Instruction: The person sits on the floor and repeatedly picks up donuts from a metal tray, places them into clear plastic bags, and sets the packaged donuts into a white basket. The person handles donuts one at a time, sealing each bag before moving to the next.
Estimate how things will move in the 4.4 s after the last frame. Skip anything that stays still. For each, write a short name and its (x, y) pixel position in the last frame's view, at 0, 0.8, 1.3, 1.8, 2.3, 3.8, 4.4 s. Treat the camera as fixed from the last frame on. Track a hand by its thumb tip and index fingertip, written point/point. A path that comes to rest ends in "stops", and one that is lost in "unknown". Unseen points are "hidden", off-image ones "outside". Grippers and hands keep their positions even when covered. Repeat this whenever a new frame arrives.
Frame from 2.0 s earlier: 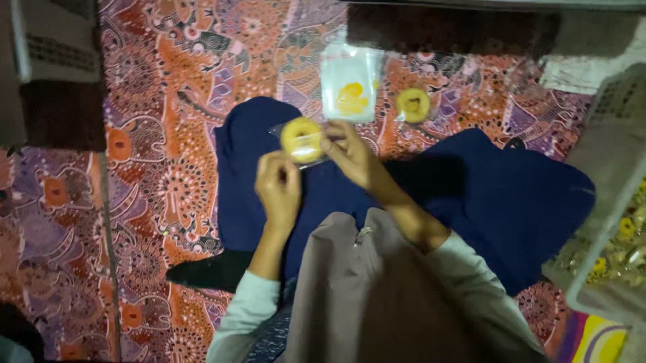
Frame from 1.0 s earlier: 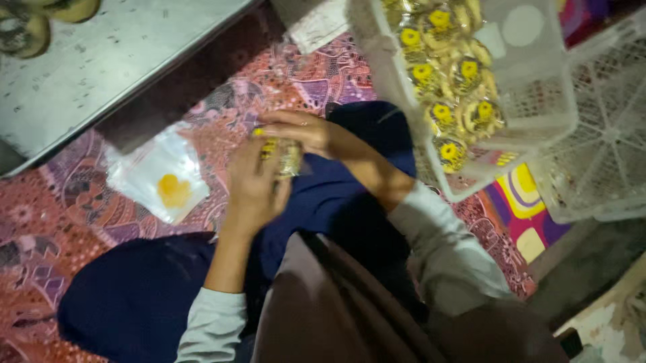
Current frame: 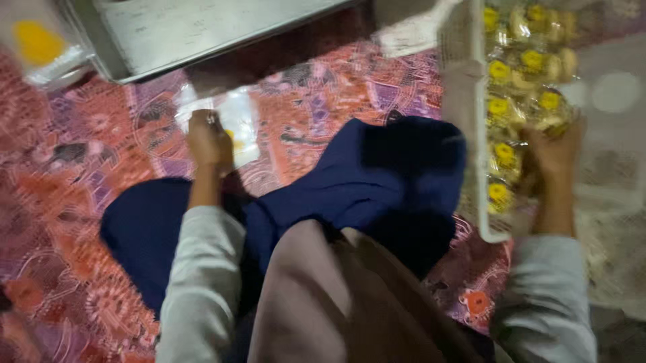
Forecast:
bagged donut: (548, 109) (549, 148) (539, 165) (544, 171) (549, 144) (518, 169) hidden
bagged donut: (550, 123) (543, 182) hidden hidden hidden (518, 215) hidden
clear plastic bag with yellow logo: hidden (242, 136) (247, 135) (258, 137) (259, 142) (269, 158) (61, 112)
left hand: (215, 127)/(214, 121) (220, 117)/(218, 115) (226, 124)/(224, 121) (233, 123)/(231, 121) (236, 125)/(232, 121) (277, 165)/(256, 138) (115, 138)/(72, 127)
right hand: (526, 127)/(582, 101) (526, 204)/(563, 158) (518, 128)/(563, 83) (546, 142)/(589, 105) (521, 156)/(570, 126) (287, 139)/(282, 127) (161, 139)/(141, 120)

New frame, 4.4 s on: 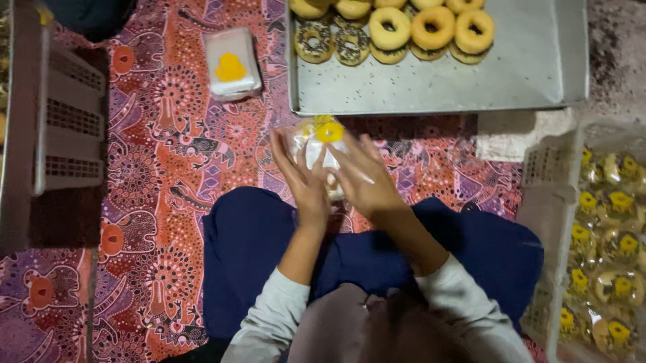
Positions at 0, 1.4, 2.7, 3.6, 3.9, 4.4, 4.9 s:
sprinkled donut: (314, 42) (295, 188) (277, 252) (383, 191) stops
sprinkled donut: (351, 45) (351, 45) (351, 45) (351, 45) (351, 45) (351, 45) (351, 72)
clear plastic bag with yellow logo: (325, 141) (271, 189) (268, 246) (383, 190) stops
clear plastic bag with yellow logo: hidden hidden hidden (328, 181) (318, 172) (322, 142) (261, 127)
clear plastic bag with yellow logo: hidden hidden hidden hidden hidden (302, 137) (281, 90)
left hand: (320, 164)/(299, 146) (282, 223)/(269, 205) (223, 247)/(235, 242) (318, 176)/(318, 170) (316, 169)/(298, 149) (312, 156)/(291, 138) (242, 121)/(249, 118)
right hand: (337, 175)/(333, 156) (287, 209)/(278, 182) (263, 230)/(257, 230) (378, 174)/(387, 162) (328, 163)/(327, 159) (329, 176)/(322, 162) (331, 86)/(356, 62)

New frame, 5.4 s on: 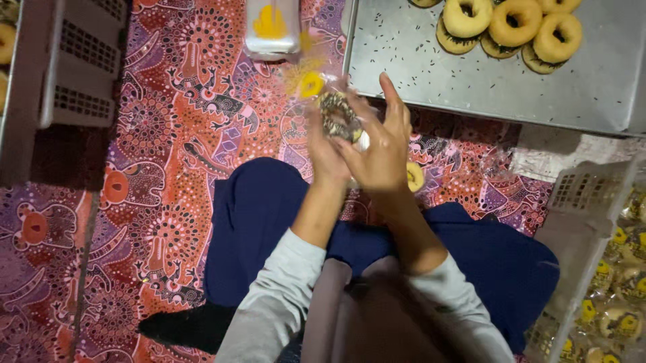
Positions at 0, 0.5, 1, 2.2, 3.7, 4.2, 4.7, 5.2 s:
sprinkled donut: (412, 176) (412, 176) (412, 176) (412, 176) outside hidden hidden hidden
sprinkled donut: (338, 116) (303, 202) (266, 261) (280, 233) outside hidden hidden hidden
clear plastic bag with yellow logo: (412, 176) (412, 176) (412, 176) (412, 176) outside hidden hidden hidden
clear plastic bag with yellow logo: (318, 96) (292, 191) (272, 242) (277, 228) outside hidden hidden hidden
clear plastic bag with yellow logo: (306, 45) (306, 45) (306, 45) (306, 45) hidden (383, 159) (446, 146) (351, 83)
left hand: (311, 103)/(342, 80) (299, 211)/(298, 204) (255, 226)/(263, 221) (258, 238)/(264, 241) (331, 71)/(320, 61) (377, 150)/(376, 146) (426, 158)/(430, 147) (343, 68)/(340, 61)
right hand: (343, 143)/(358, 98) (322, 212)/(318, 186) (269, 246)/(263, 236) (298, 211)/(311, 219) outside (528, 183)/(543, 158) (437, 164)/(445, 131) (457, 5)/outside

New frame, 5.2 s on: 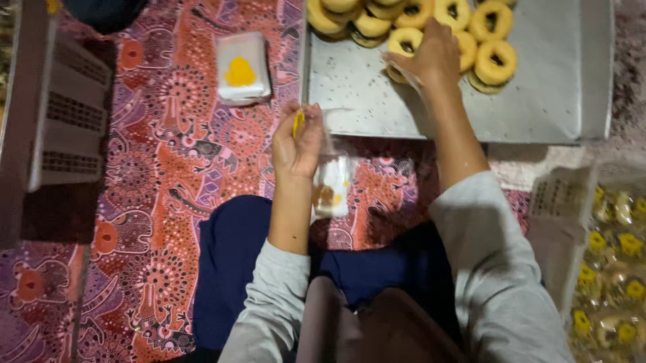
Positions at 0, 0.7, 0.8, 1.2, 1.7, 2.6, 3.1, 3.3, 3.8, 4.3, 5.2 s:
sprinkled donut: (406, 45) (330, 145) (335, 142) (339, 159) (325, 161) (276, 246) (264, 281) (264, 264) (269, 269) (277, 240) (390, 211)
clear plastic bag with yellow logo: (306, 126) (307, 130) (322, 126) (309, 145) (303, 162) (265, 250) (255, 283) (256, 270) (263, 264) (276, 241) (390, 211)
left hand: (297, 114)/(292, 108) (279, 121)/(284, 106) (285, 126)/(295, 103) (300, 154)/(316, 130) (333, 197)/(306, 167) (261, 269)/(257, 263) (244, 271)/(242, 260) (238, 280)/(237, 267) (217, 269)/(241, 257) (259, 259)/(259, 262) (314, 176)/(303, 159)
right hand: (390, 49)/(423, 23) (335, 179)/(343, 148) (335, 181)/(343, 151) (339, 203)/(363, 165) (339, 199)/(344, 172) (285, 261)/(280, 250) (244, 292)/(227, 285) (262, 242)/(250, 219) (274, 259)/(263, 254) (297, 240)/(301, 232) (342, 187)/(344, 171)

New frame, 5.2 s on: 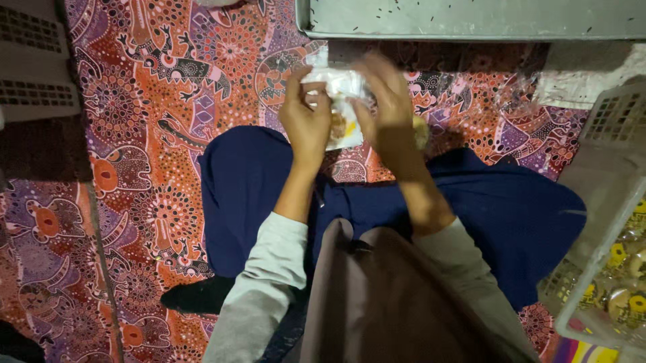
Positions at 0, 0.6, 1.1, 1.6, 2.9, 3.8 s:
sprinkled donut: outside outside (367, 48) (300, 45) (228, 229) (288, 192)
clear plastic bag with yellow logo: (335, 96) (292, 69) (276, 51) (290, 38) (233, 211) (285, 186)
left hand: (323, 94)/(309, 71) (280, 42)/(273, 39) (250, 35)/(260, 38) (309, 66)/(324, 34) (225, 222)/(224, 208) (241, 204)/(247, 207)
right hand: (357, 106)/(360, 85) (387, 30)/(384, 35) (380, 80)/(381, 25) (320, 73)/(323, 19) (275, 229)/(261, 186) (307, 175)/(312, 187)

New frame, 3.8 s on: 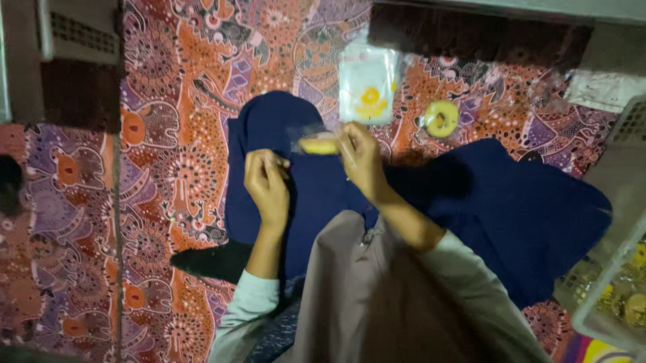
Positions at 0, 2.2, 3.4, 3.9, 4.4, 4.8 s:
sprinkled donut: outside outside outside outside (466, 2) (522, 56)
clear plastic bag with yellow logo: hidden (412, 61) outside outside outside outside
left hand: (272, 151)/(277, 156) (407, 74)/(418, 63) outside outside outside outside

